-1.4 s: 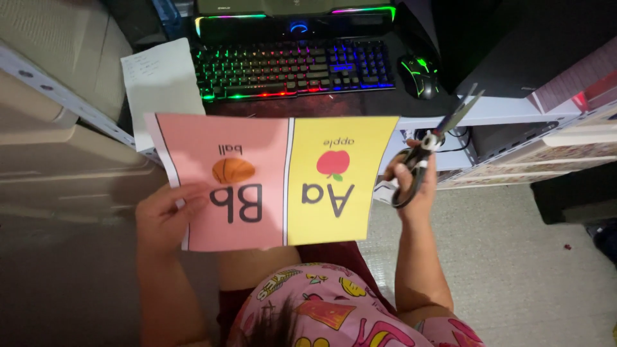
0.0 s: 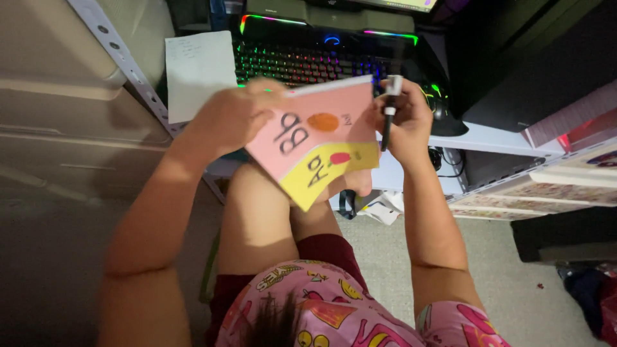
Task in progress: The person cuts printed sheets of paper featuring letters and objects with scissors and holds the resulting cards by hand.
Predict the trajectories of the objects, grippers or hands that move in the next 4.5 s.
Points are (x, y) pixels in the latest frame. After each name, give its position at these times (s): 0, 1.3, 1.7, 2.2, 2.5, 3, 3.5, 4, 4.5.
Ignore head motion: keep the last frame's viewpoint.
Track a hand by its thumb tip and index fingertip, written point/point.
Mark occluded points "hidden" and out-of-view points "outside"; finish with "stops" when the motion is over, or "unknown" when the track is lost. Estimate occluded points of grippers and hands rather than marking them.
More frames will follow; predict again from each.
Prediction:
black-handled scissors: (391, 101) (412, 160) (339, 221) (332, 220) (346, 214) stops
yellow Aa apple card: (328, 170) (291, 126) (293, 127) (306, 147) (299, 129) (292, 124) stops
pink Bb ball card: (313, 120) (356, 117) (358, 119) (360, 151) (374, 114) (396, 110) (394, 112) stops
left hand: (273, 114)/(288, 100) (287, 161)/(277, 132) (294, 168)/(277, 133) (290, 179)/(293, 157) (292, 172)/(288, 147) (286, 176)/(275, 155) stops
right hand: (369, 110)/(387, 83) (387, 163)/(400, 160) (327, 243)/(329, 215) (329, 247)/(322, 216) (348, 250)/(330, 211) stops

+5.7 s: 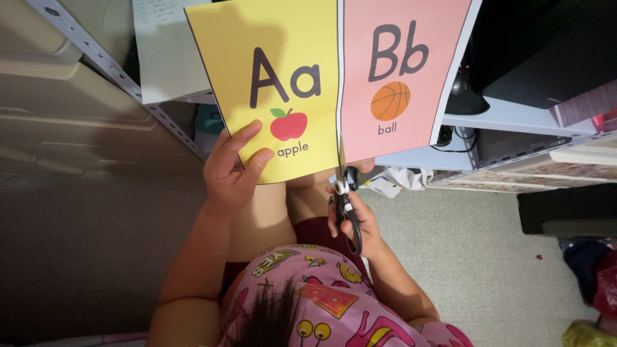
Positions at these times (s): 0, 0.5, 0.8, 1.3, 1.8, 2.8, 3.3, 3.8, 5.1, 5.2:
black-handled scissors: (342, 189) (342, 188) (341, 188) (341, 188) (340, 188) (329, 178) (333, 184) (338, 190) (343, 194) (343, 194)
yellow Aa apple card: (276, 91) (276, 91) (276, 91) (275, 91) (274, 90) (277, 104) (281, 110) (281, 112) (288, 116) (288, 115)
pink Bb ball card: (401, 73) (400, 74) (400, 74) (399, 74) (397, 73) (350, 91) (366, 91) (386, 91) (396, 95) (396, 92)
left hand: (272, 153)/(258, 128) (269, 155)/(257, 128) (270, 155)/(257, 128) (269, 155)/(256, 129) (269, 155)/(256, 127) (277, 146)/(272, 116) (276, 154)/(268, 125) (275, 164)/(267, 135) (278, 168)/(271, 139) (278, 168)/(271, 139)
right hand: (346, 228)/(329, 190) (344, 227)/(329, 190) (344, 225)/(329, 189) (341, 224)/(328, 189) (339, 222)/(328, 188) (329, 197)/(320, 181) (332, 206)/(323, 185) (337, 219)/(325, 189) stops

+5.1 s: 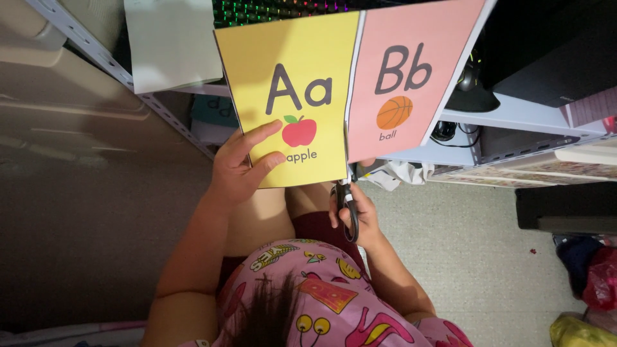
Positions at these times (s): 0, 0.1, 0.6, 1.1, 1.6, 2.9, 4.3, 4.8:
black-handled scissors: (346, 185) (346, 185) (347, 187) (348, 189) (334, 184) (346, 192) (331, 189) (331, 189)
yellow Aa apple card: (292, 102) (292, 101) (293, 103) (292, 112) (288, 123) (294, 121) (284, 131) (284, 131)
pink Bb ball card: (409, 82) (409, 79) (405, 79) (374, 97) (366, 114) (381, 92) (358, 109) (359, 109)
left hand: (280, 157)/(274, 127) (280, 157)/(274, 126) (283, 159)/(277, 128) (288, 158)/(283, 126) (284, 144)/(271, 107) (279, 148)/(278, 124) (276, 158)/(272, 125) (278, 157)/(275, 126)
right hand: (343, 213)/(332, 180) (343, 213)/(331, 181) (342, 211)/(333, 179) (343, 209)/(335, 174) (329, 200)/(325, 179) (338, 208)/(332, 178) (325, 195)/(320, 175) (325, 195)/(320, 177)

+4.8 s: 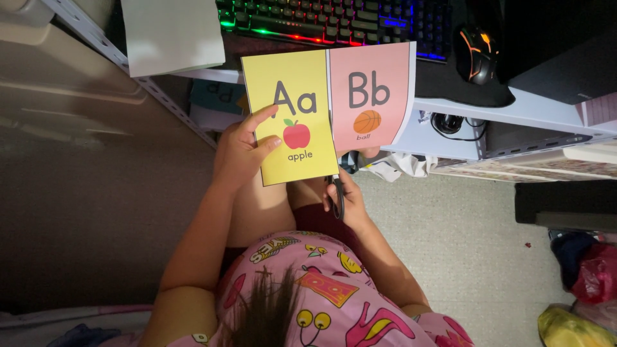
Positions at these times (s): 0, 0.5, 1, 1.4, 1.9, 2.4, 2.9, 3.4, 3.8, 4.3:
black-handled scissors: (336, 178) (338, 179) (340, 185) (340, 187) (341, 191) (342, 194) (344, 195) (345, 191) (345, 191) (345, 177)
yellow Aa apple card: (291, 117) (291, 117) (295, 123) (296, 125) (298, 129) (298, 131) (300, 131) (302, 135) (302, 137) (304, 141)
pink Bb ball card: (371, 96) (371, 96) (373, 102) (374, 101) (376, 105) (376, 104) (378, 106) stops
left hand: (284, 144)/(282, 111) (284, 147)/(282, 113) (287, 149)/(287, 118) (292, 152)/(290, 120) (290, 154)/(286, 121) (289, 156)/(285, 123) (289, 157)/(286, 124) (290, 161)/(287, 127) (290, 161)/(287, 128) (289, 167)/(288, 135)

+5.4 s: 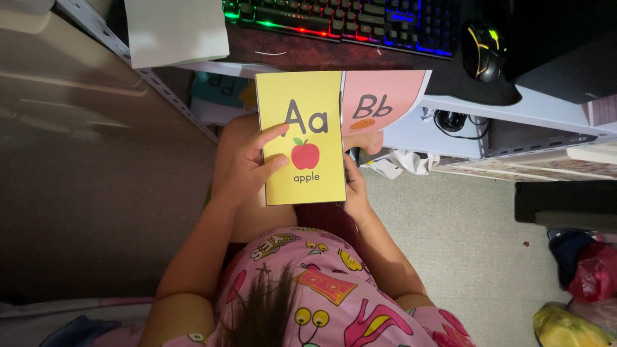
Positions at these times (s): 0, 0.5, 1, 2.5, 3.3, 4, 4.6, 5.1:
black-handled scissors: (344, 169) (341, 164) (339, 159) (333, 133) (333, 127) (332, 125) (329, 109) (327, 99)
yellow Aa apple card: (302, 137) (297, 136) (293, 137) (288, 132) (288, 129) (286, 127) (283, 116) (278, 109)
pink Bb ball card: (379, 104) (374, 102) (368, 102) (364, 98) (365, 96) (365, 95) (364, 86) (369, 85)
left hand: (288, 163)/(285, 129) (284, 162)/(281, 128) (281, 162)/(277, 126) (278, 160)/(274, 126) (278, 156)/(275, 124) (274, 150)/(270, 117) (270, 138)/(267, 105) (268, 133)/(261, 101)
right hand: (335, 174)/(332, 151) (332, 170)/(328, 148) (329, 169)/(327, 145) (323, 152)/(320, 130) (322, 145)/(320, 121) (321, 141)/(320, 119) (321, 131)/(323, 103) (321, 121)/(326, 94)

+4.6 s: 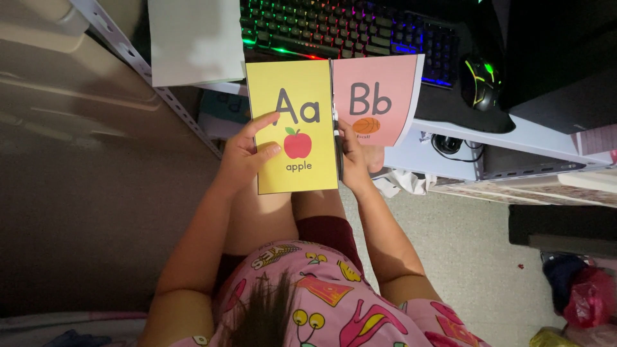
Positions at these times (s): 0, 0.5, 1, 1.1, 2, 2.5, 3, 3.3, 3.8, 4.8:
black-handled scissors: (335, 121) (334, 112) (358, 93) (363, 88) (423, 115) (400, 127) (379, 148) (370, 161) (377, 168) (376, 166)
yellow Aa apple card: (293, 126) (288, 120) (309, 147) (317, 145) (307, 85) (309, 103) (309, 125) (319, 137) (326, 171) (326, 169)
pink Bb ball card: (373, 100) (376, 100) (393, 91) (394, 90) (309, 15) (307, 32) stops
left hand: (280, 147)/(278, 116) (278, 142)/(272, 112) (297, 146)/(307, 132) (308, 143)/(324, 128) (296, 95)/(285, 52) (300, 118)/(297, 91) (299, 132)/(303, 110) (307, 150)/(303, 119) (311, 172)/(309, 143) (311, 173)/(307, 143)
right hand: (328, 142)/(330, 116) (328, 132)/(333, 108) (364, 113)/(359, 98) (366, 108)/(358, 93) (420, 136)/(408, 118) (396, 150)/(386, 128) (365, 172)/(364, 143) (350, 184)/(358, 149) (352, 196)/(354, 160) (351, 190)/(352, 167)

